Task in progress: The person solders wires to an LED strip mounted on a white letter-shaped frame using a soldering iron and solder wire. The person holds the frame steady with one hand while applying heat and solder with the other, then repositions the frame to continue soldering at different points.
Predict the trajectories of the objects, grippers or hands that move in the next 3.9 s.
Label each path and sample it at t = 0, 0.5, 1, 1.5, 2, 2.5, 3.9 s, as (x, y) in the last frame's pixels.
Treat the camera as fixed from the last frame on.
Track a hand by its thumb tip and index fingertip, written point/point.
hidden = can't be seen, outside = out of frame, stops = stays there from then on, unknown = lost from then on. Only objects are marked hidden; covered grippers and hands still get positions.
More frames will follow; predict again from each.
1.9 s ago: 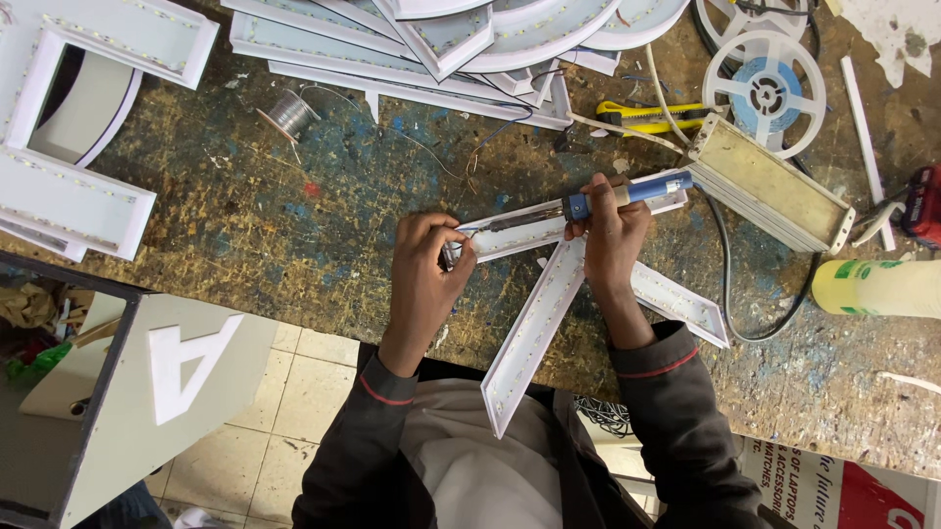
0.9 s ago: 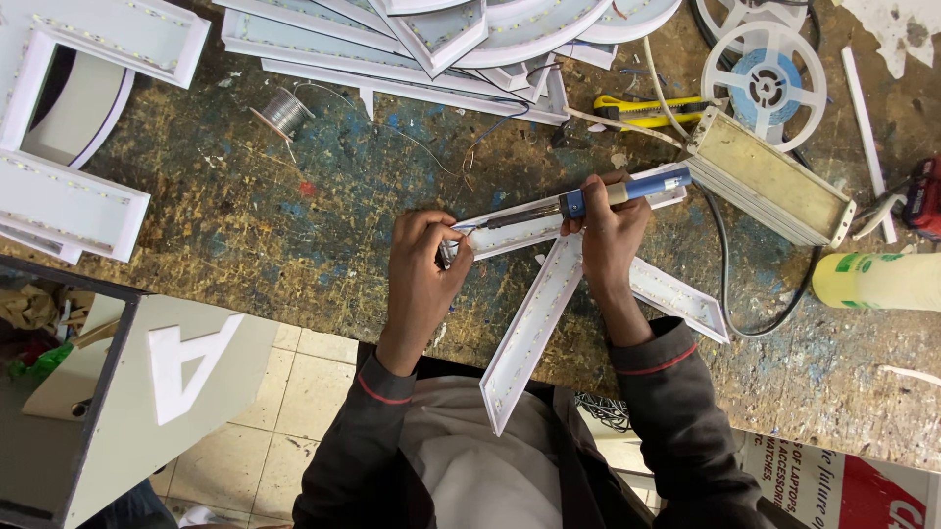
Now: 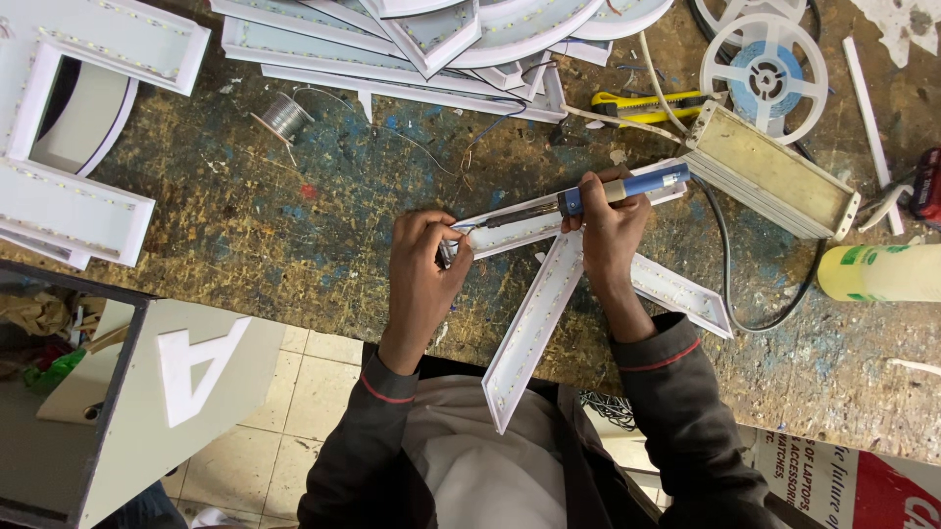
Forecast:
blue-handled soldering iron: (584, 198) (584, 197) (584, 198) (585, 198) (586, 197) (585, 197) (615, 182)
left hand: (461, 238)/(459, 244) (463, 241)/(459, 245) (462, 241)/(458, 247) (461, 241)/(459, 244) (461, 239)/(461, 242) (463, 240)/(461, 243) (476, 251)/(460, 246)
right hand: (587, 175)/(584, 193) (588, 176)/(585, 192) (587, 176)/(583, 192) (589, 176)/(584, 194) (590, 174)/(583, 192) (591, 175)/(583, 193) (645, 165)/(618, 173)

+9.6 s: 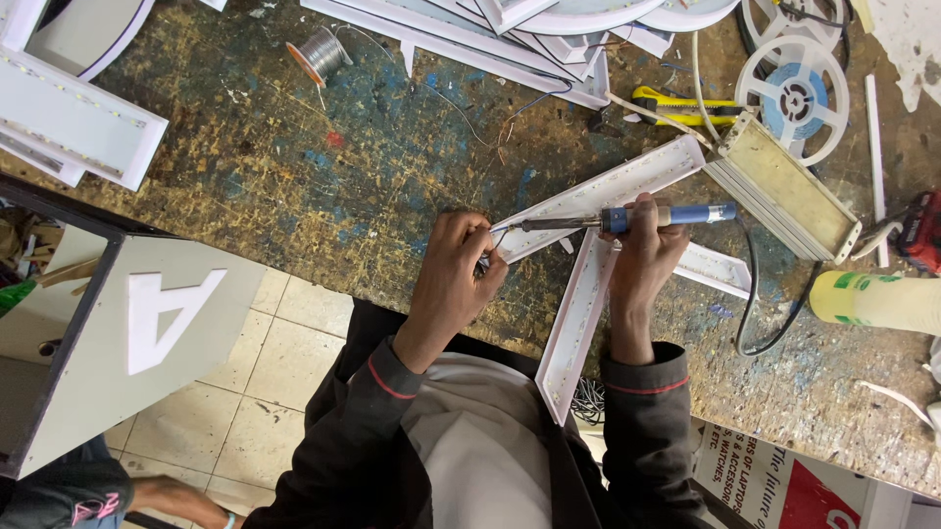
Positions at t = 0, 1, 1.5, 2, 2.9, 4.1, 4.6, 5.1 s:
blue-handled soldering iron: (625, 219) (625, 228) (629, 227) (625, 226) (625, 228) (619, 235) (620, 237) (646, 233)
thin blue and black wire: (500, 234) (512, 232) (547, 233) (542, 231) (553, 220) (550, 231) (558, 238) (549, 239)
right hand: (645, 198)/(634, 211) (645, 206)/(632, 221) (645, 205)/(634, 220) (644, 205)/(630, 221) (641, 204)/(623, 220) (634, 217)/(628, 226) (636, 222)/(620, 228) (679, 219)/(659, 227)

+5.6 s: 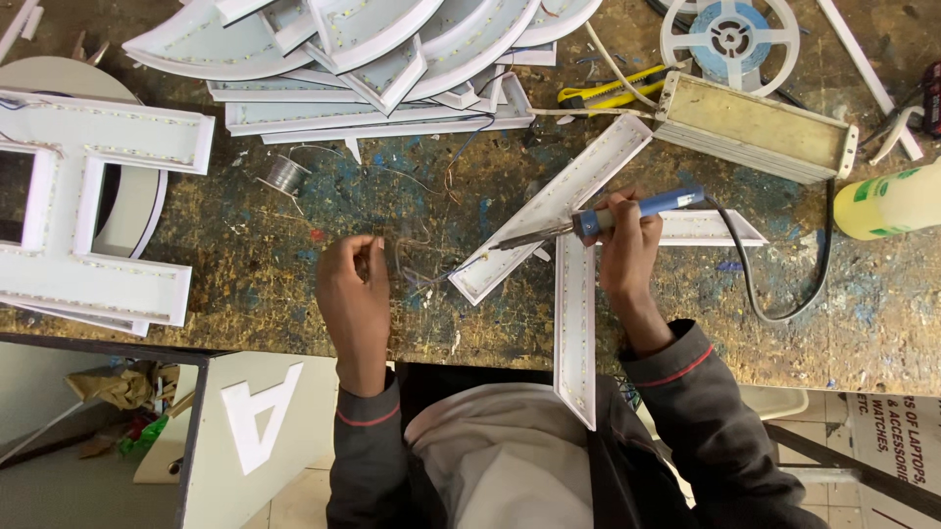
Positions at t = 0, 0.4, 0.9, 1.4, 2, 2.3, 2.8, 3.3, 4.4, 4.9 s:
blue-handled soldering iron: (600, 220) (588, 226) (584, 232) (580, 233) (583, 243) (584, 243) (582, 240) (583, 239) (584, 248) (579, 258)
left hand: (374, 247)/(372, 245) (450, 278)/(446, 280) (472, 284)/(467, 289) (476, 282)/(473, 297) (474, 281)/(472, 297) (474, 282)/(474, 297) (472, 282)/(472, 298) (472, 271)/(469, 287) stops
right hand: (612, 195)/(607, 207) (594, 206)/(591, 218) (592, 207)/(582, 223) (587, 211)/(579, 224) (593, 221)/(586, 233) (596, 218)/(584, 231) (592, 216)/(582, 230) (596, 216)/(587, 232) (595, 232)/(594, 243) (586, 245)/(583, 254)

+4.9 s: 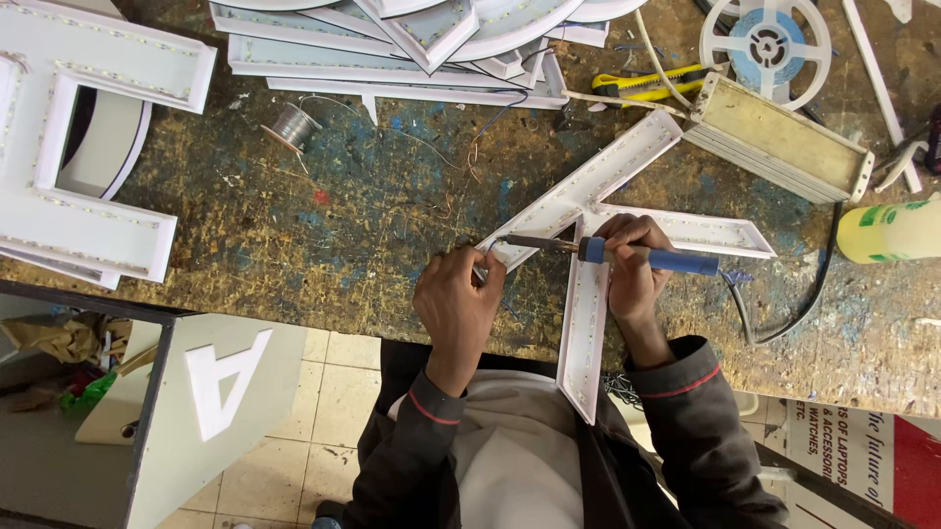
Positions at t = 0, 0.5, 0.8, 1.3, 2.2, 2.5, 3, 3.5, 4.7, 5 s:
blue-handled soldering iron: (606, 253) (630, 241) (617, 235) (612, 232) (610, 230) (610, 232) (608, 251) (604, 267) (643, 252) (646, 249)
thin blue and black wire: (490, 250) (490, 249) (490, 249) (490, 250) (490, 248) (489, 250) (488, 251) (489, 252) (461, 244) (365, 170)
left hand: (489, 254)/(485, 272) (490, 255)/(486, 273) (491, 256)/(486, 272) (489, 256)/(487, 269) (487, 257)/(483, 275) (490, 257)/(484, 273) (488, 257)/(484, 274) (490, 257)/(485, 274) (455, 254)/(449, 263) (354, 189)/(348, 198)
right hand: (616, 241)/(609, 250) (657, 220)/(640, 235) (638, 209)/(620, 228) (635, 205)/(620, 224) (635, 205)/(620, 226) (632, 207)/(614, 226) (628, 227)/(609, 247) (626, 254)/(612, 266) (677, 239)/(652, 244) (677, 237)/(653, 237)

